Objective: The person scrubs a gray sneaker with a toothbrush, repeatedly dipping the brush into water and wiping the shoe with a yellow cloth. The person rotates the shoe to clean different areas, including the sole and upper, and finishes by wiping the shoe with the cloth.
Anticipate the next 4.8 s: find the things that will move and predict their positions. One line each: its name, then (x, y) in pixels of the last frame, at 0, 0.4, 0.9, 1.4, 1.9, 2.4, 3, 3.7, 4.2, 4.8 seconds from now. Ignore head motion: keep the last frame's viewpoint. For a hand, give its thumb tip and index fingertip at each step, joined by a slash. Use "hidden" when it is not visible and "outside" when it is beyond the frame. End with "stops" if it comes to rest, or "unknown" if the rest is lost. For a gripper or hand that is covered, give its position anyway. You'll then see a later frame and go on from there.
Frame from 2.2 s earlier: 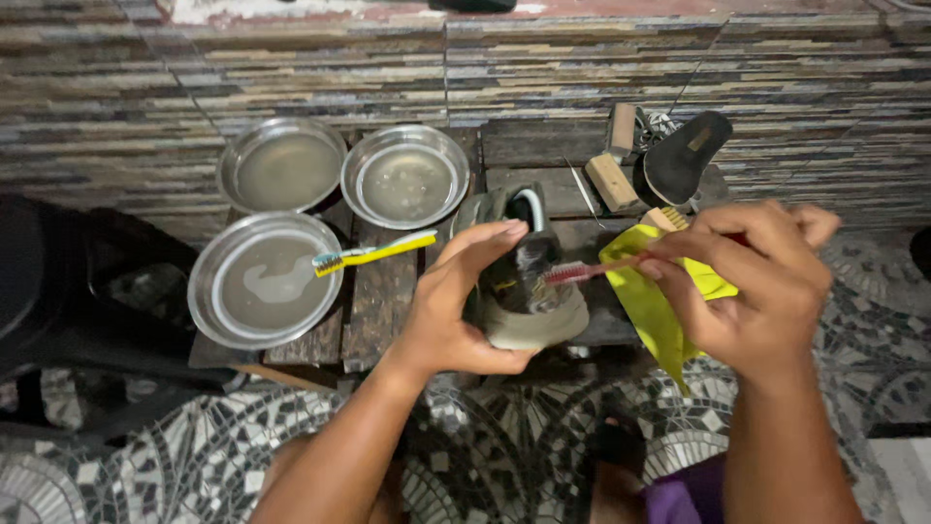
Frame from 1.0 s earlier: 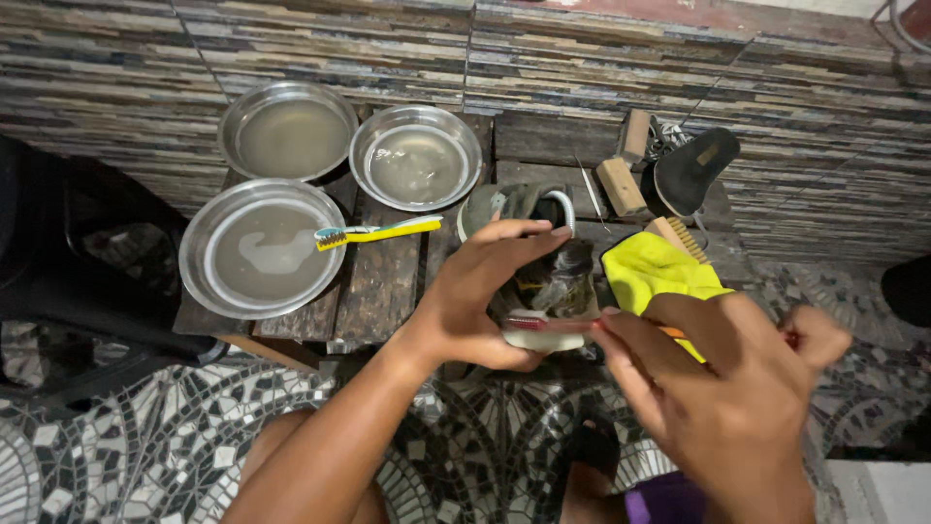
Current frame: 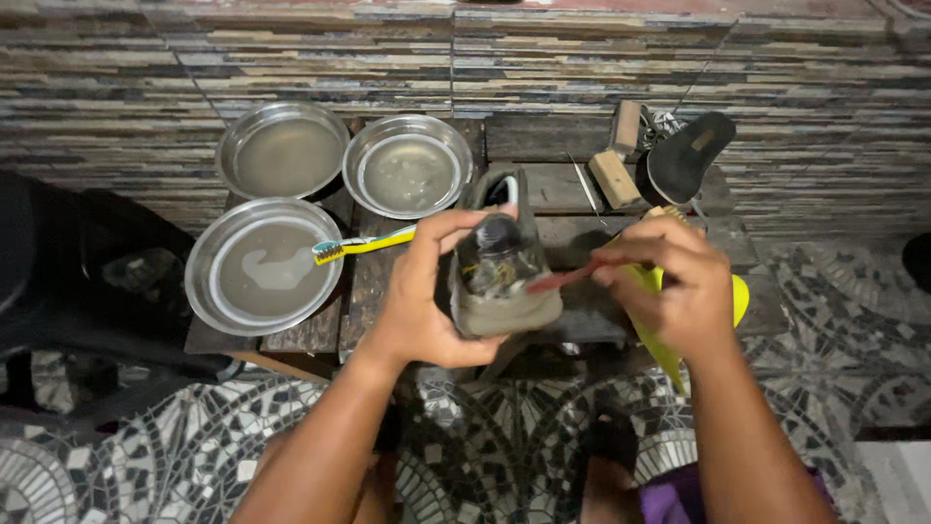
gray sneaker: (502, 258) (509, 266) (505, 268) (505, 269) (510, 270) stops
red toothbrush: (585, 272) (570, 279) (564, 289) (537, 293) (529, 293) (529, 300) (561, 282) (585, 275) (562, 276) (562, 275)
left hand: (508, 333)/(483, 224) (504, 350)/(465, 234) (506, 355)/(470, 255) (511, 352)/(473, 267) (518, 356)/(488, 270) (514, 360)/(505, 267) (517, 361)/(517, 267) (514, 357)/(518, 260) (522, 357)/(514, 265) (517, 362)/(504, 264)
right hand: (595, 268)/(600, 256) (579, 282)/(587, 270) (570, 287)/(578, 280) (543, 294)/(555, 281) (542, 293)/(554, 280) (548, 288)/(561, 281) (588, 272)/(604, 269) (607, 267)/(625, 263) (574, 268)/(588, 260) (563, 271)/(572, 265)

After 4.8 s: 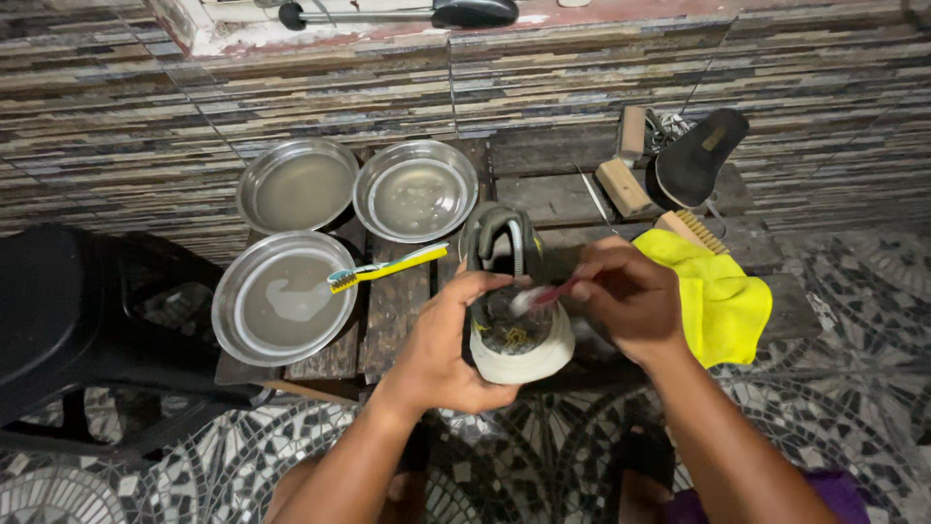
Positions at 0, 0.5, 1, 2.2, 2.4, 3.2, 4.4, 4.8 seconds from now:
red toothbrush: (567, 287) (566, 291) (570, 277) (575, 282) (574, 294) (558, 301) (580, 287) (570, 307)
left hand: (524, 380)/(503, 283) (525, 379)/(504, 281) (523, 377)/(497, 282) (517, 376)/(487, 281) (518, 377)/(485, 281) (515, 370)/(499, 276) (519, 366)/(495, 271) (512, 369)/(478, 268)
right hand: (568, 283)/(577, 276) (573, 285)/(586, 278) (576, 278)/(585, 267) (579, 278)/(591, 269) (576, 291)/(590, 278) (575, 298)/(588, 284) (585, 283)/(596, 274) (575, 299)/(587, 290)

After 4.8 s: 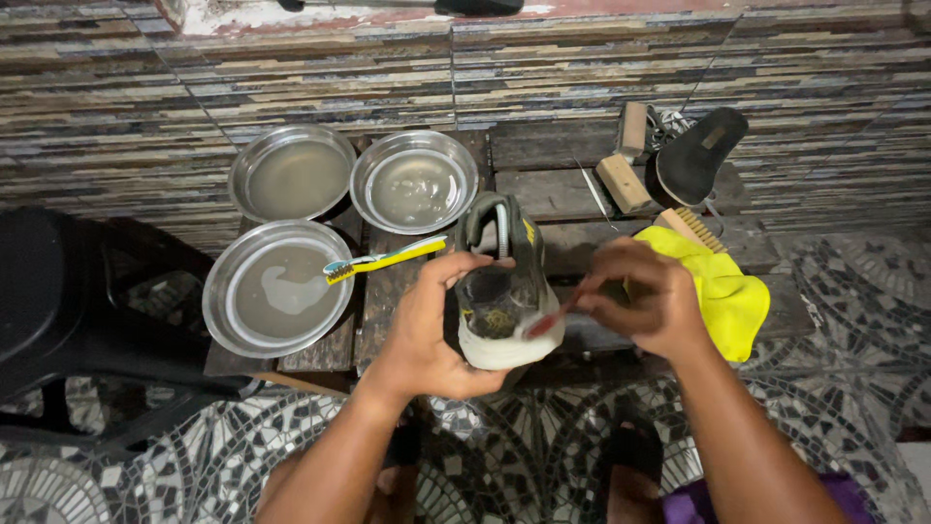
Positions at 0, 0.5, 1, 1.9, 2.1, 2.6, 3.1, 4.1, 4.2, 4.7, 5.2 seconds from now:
red toothbrush: (570, 303) (581, 287) (569, 325) (582, 287) (560, 307) (566, 295) (564, 327) (578, 273) (569, 272) (574, 262) (580, 284)
left hand: (513, 365)/(481, 262) (514, 362)/(486, 262) (519, 357)/(500, 260) (517, 356)/(486, 255) (513, 357)/(476, 258) (520, 359)/(505, 262) (520, 364)/(513, 266) (516, 360)/(486, 256) (516, 357)/(476, 254) stops
right hand: (576, 296)/(588, 286) (580, 289)/(595, 277) (586, 309)/(600, 327) (585, 286)/(598, 275) (561, 305)/(574, 291) (575, 288)/(597, 284) (584, 325)/(595, 319) (578, 276)/(589, 265) (578, 277)/(586, 266) (580, 264)/(592, 256) (578, 285)/(588, 274)

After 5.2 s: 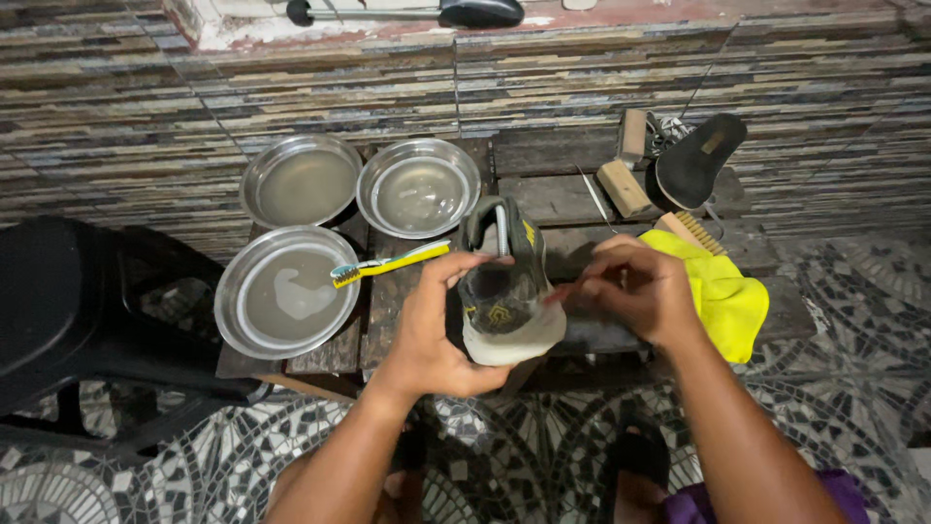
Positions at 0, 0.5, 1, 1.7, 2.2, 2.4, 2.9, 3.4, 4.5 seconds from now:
red toothbrush: (582, 285) (561, 295) (554, 287) (575, 268) (565, 296) (565, 293) (566, 271) (561, 279) (571, 292)
left hand: (517, 357)/(478, 257) (518, 358)/(479, 260) (523, 361)/(489, 267) (522, 359)/(486, 264) (518, 359)/(481, 258) (516, 357)/(476, 258) (523, 361)/(483, 259) (524, 364)/(501, 267) (515, 361)/(481, 264)
right hand: (580, 286)/(590, 275) (564, 293)/(575, 281) (554, 288)/(565, 277) (583, 266)/(595, 260) (567, 294)/(578, 282) (565, 294)/(576, 282) (566, 273)/(579, 264) (571, 275)/(583, 267) (576, 293)/(583, 285)

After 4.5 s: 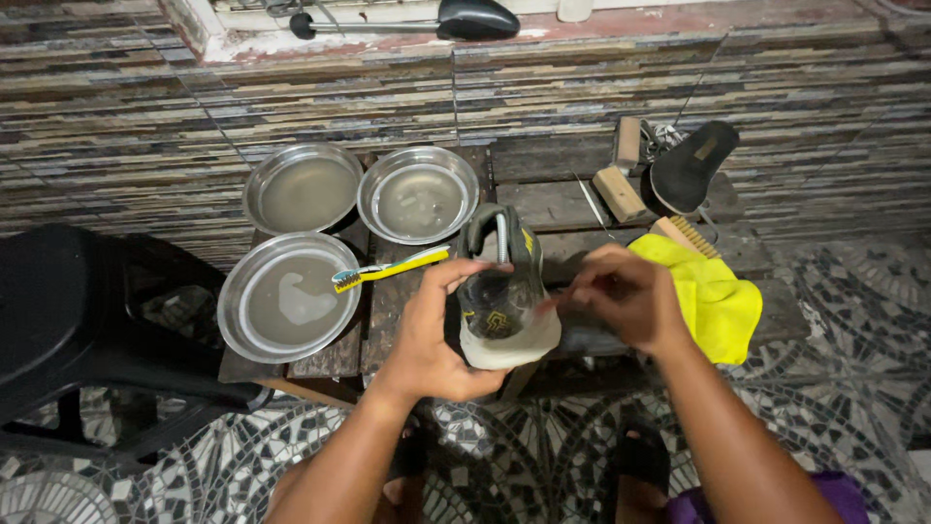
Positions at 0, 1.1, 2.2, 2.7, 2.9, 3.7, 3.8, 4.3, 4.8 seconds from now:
gray sneaker: (506, 287) (505, 290) (503, 293) (509, 273) (504, 272) (504, 279) (505, 276) (505, 272) (496, 271)
red toothbrush: (567, 295) (556, 296) (600, 270) (591, 267) (574, 267) (586, 256) (584, 257) (591, 258) (577, 228)
left hand: (513, 361)/(479, 267) (512, 365)/(492, 270) (499, 391)/(534, 321) (489, 357)/(502, 311) (467, 375)/(485, 309) (488, 320)/(460, 270) (492, 321)/(464, 263) (467, 299)/(464, 245) (482, 308)/(457, 248)
right hand: (573, 296)/(580, 288) (564, 291)/(577, 281) (606, 272)/(615, 262) (599, 274)/(604, 265) (591, 276)/(596, 269) (606, 286)/(608, 302) (604, 286)/(603, 297) (606, 285)/(610, 287) (603, 261)/(604, 250)

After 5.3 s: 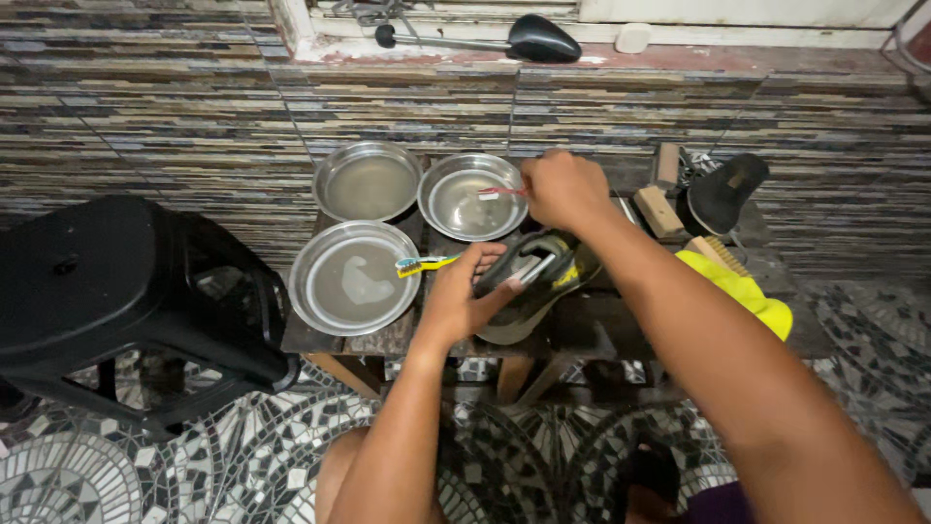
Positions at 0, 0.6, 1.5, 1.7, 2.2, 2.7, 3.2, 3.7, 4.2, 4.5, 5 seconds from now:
gray sneaker: (538, 279) (538, 277) (538, 280) (538, 282) (539, 274) (582, 288) (586, 279) (587, 281) (585, 281) stops
red toothbrush: (512, 192) (509, 169) (518, 152) (519, 136) (526, 157) (610, 274) (598, 295) (587, 302) (584, 304) (595, 301) (561, 328)
left hand: (517, 287)/(505, 251) (522, 317)/(506, 248) (515, 319)/(502, 253) (509, 316)/(500, 256) (504, 276)/(501, 241) (522, 275)/(539, 261) (518, 275)/(531, 270) (520, 281)/(531, 276) (517, 285)/(526, 284) (512, 289)/(519, 281) (524, 295)/(535, 262)
right hand: (529, 190)/(532, 193) (534, 178)/(539, 171) (545, 179)/(555, 194) (540, 170)/(550, 186) (548, 177)/(559, 197) (642, 279)/(629, 266) (618, 300)/(621, 289) (606, 298)/(610, 295) (605, 299)/(602, 299) (616, 298)/(618, 294) (586, 319)/(582, 318)

